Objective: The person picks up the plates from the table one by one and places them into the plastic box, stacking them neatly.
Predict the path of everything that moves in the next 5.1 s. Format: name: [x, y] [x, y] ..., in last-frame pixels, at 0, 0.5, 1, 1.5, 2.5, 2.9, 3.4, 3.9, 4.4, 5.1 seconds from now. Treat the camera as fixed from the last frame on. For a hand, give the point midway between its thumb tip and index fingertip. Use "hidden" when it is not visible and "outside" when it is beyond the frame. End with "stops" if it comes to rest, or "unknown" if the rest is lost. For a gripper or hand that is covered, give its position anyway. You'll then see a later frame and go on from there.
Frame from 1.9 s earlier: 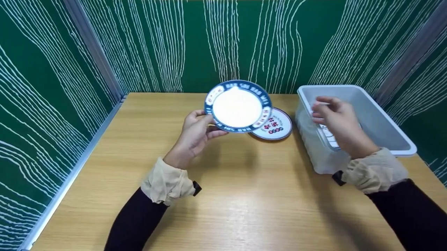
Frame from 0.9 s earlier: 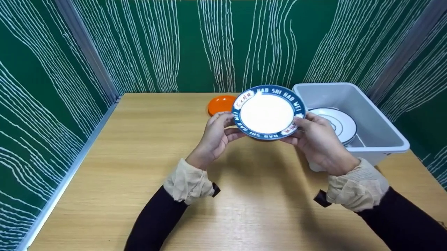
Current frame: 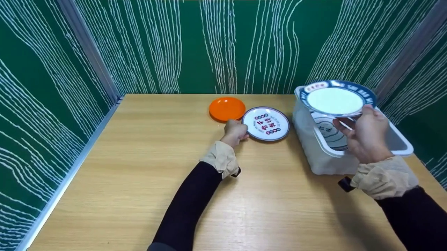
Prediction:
white plate with blue lettered rim: [337, 100] [352, 111] [345, 117] [337, 123] [332, 129] [334, 133] stops
white plate with red characters: [266, 123] [266, 123] [266, 124] [265, 125] [267, 127] [267, 122] [268, 108] [290, 109] [296, 116] [336, 106]
left hand: [252, 125] [252, 126] [252, 127] [254, 128] [260, 125] [257, 119] [255, 106] [268, 106] [271, 113] [230, 111]
right hand: [370, 102] [387, 109] [375, 114] [360, 117] [358, 116] unknown

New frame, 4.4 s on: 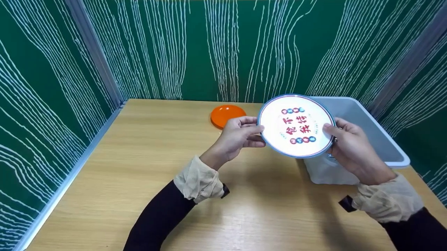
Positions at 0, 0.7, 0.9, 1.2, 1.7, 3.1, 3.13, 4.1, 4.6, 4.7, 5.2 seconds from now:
white plate with red characters: [296, 126] [335, 117] [345, 116] [350, 121] [350, 124] [341, 134] [340, 135] [333, 138] [337, 143] stops
small orange plate: [228, 115] [228, 115] [228, 115] [229, 116] [231, 117] [231, 120] [232, 120] [238, 121] [242, 125] [244, 126] [269, 131]
left hand: [271, 122] [232, 119] [228, 122] [227, 124] [228, 125] [226, 126] [225, 126] [232, 127] [232, 130] [233, 130] [249, 131]
right hand: [333, 118] [371, 116] [381, 117] [388, 119] [382, 121] [366, 123] [367, 123] [362, 124] [368, 121] [365, 117] [325, 113]

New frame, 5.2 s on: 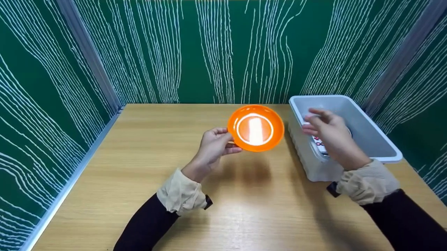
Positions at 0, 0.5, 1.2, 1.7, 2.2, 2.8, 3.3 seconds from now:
small orange plate: [256, 128] [265, 133] [293, 122] [335, 115] [338, 125] [333, 130] hidden
left hand: [243, 131] [250, 136] [250, 135] [273, 137] [294, 138] [316, 134] unknown
right hand: [317, 111] [293, 126] [320, 118] [363, 112] [362, 119] [357, 125] unknown

